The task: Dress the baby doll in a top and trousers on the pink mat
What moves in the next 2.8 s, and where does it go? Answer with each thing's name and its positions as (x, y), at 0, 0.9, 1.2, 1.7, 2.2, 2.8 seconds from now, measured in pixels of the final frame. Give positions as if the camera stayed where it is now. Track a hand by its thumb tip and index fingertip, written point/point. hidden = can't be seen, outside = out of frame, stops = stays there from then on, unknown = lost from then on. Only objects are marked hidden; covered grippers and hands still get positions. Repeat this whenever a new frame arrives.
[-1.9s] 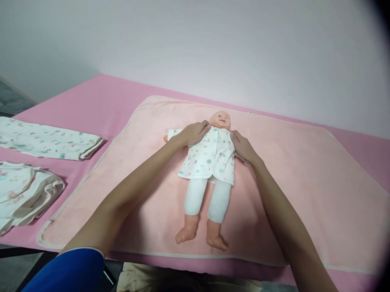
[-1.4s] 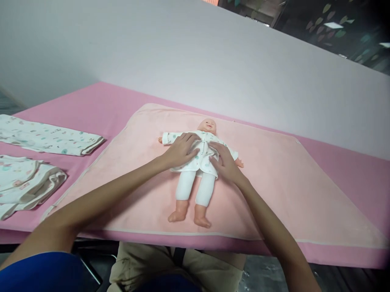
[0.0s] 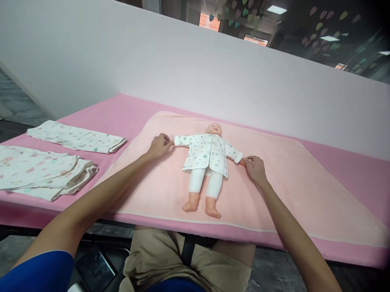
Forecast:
left hand: (173, 143)/(170, 141) (180, 137)/(176, 139) (179, 139)/(178, 137) (178, 140)/(179, 136) (173, 138)/(175, 137) (175, 138)/(172, 134)
right hand: (246, 159)/(245, 160) (237, 158)/(236, 152) (238, 159)/(239, 151) (238, 154)/(236, 152) (246, 155)/(240, 154) (247, 159)/(247, 153)

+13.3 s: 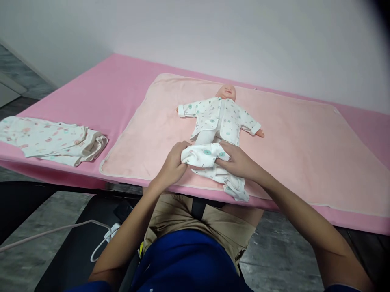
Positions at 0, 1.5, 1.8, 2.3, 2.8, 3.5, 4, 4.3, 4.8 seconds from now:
white green-patterned baby trousers: (210, 161) (222, 160) (223, 159) (222, 159) (220, 164) (225, 158) (219, 155) (221, 155) (225, 156)
left hand: (189, 159)/(193, 155) (226, 138)/(222, 138) (223, 148)/(226, 147) (227, 138)/(225, 140) (226, 132)/(229, 138) (227, 149)/(225, 150) (225, 143)/(231, 140) (225, 147)/(231, 143) (223, 157)/(229, 153)
right hand: (213, 157)/(210, 154) (233, 152)/(230, 156) (239, 139)/(232, 145) (232, 157)/(228, 154) (233, 174)/(222, 162) (233, 139)/(230, 136) (236, 162)/(226, 152) (234, 163)/(219, 147) (235, 155)/(225, 151)

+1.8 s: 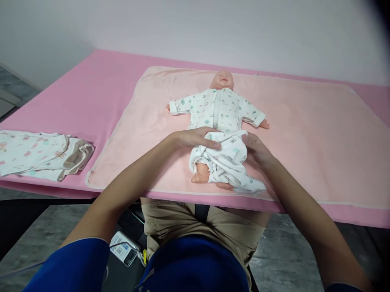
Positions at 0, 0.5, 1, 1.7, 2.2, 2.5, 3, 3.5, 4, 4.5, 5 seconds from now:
white green-patterned baby trousers: (224, 160) (223, 159) (221, 165) (227, 158) (219, 155) (222, 154) (227, 156) (226, 158) (228, 157) (233, 181) (236, 177)
left hand: (223, 149)/(226, 146) (226, 137)/(225, 138) (225, 129)/(229, 136) (227, 150)/(225, 150) (225, 143)/(231, 137) (225, 148)/(232, 140) (223, 159)/(230, 153) (215, 170)/(226, 160) (224, 174)/(225, 165) (226, 182)/(227, 169) (226, 179)/(228, 166)
right hand: (241, 136)/(233, 144) (235, 159)/(229, 154) (236, 179)/(222, 164) (234, 136)/(230, 133) (239, 165)/(227, 151) (236, 166)/(218, 147) (238, 156)/(226, 151) (236, 161)/(223, 160) (229, 174)/(227, 160) (242, 195)/(244, 189) (239, 186)/(238, 180)

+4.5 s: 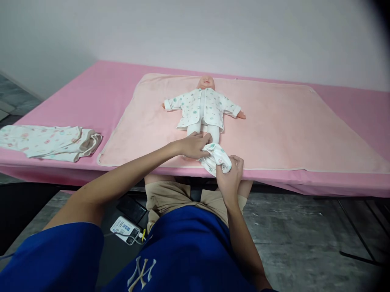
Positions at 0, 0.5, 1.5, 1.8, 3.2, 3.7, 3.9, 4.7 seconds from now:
white green-patterned baby trousers: (216, 158) (219, 156) (208, 147) (206, 148) (206, 150) (206, 140) (206, 138) (204, 131)
left hand: (208, 154)/(210, 147) (209, 153)/(210, 144) (201, 133)/(195, 124) (195, 116)/(193, 117) (200, 142)/(203, 140) (194, 117)/(187, 124) (194, 111)/(190, 119) (200, 106)/(193, 102)
right hand: (221, 162)/(222, 160) (219, 158)/(219, 155) (223, 137)/(220, 129) (205, 117)/(210, 118) (207, 138)/(210, 142) (213, 121)/(220, 126) (211, 117)/(216, 121) (210, 101)/(219, 109)

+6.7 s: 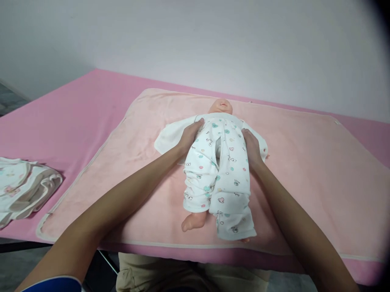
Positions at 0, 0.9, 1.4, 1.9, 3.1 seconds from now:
white green-patterned baby trousers: (218, 169) (219, 161) (216, 177) (218, 171) (214, 179)
right hand: (244, 128)/(244, 141) (213, 214)/(212, 203) (215, 233)/(216, 228) (250, 223)/(251, 216) (241, 163)/(239, 161)

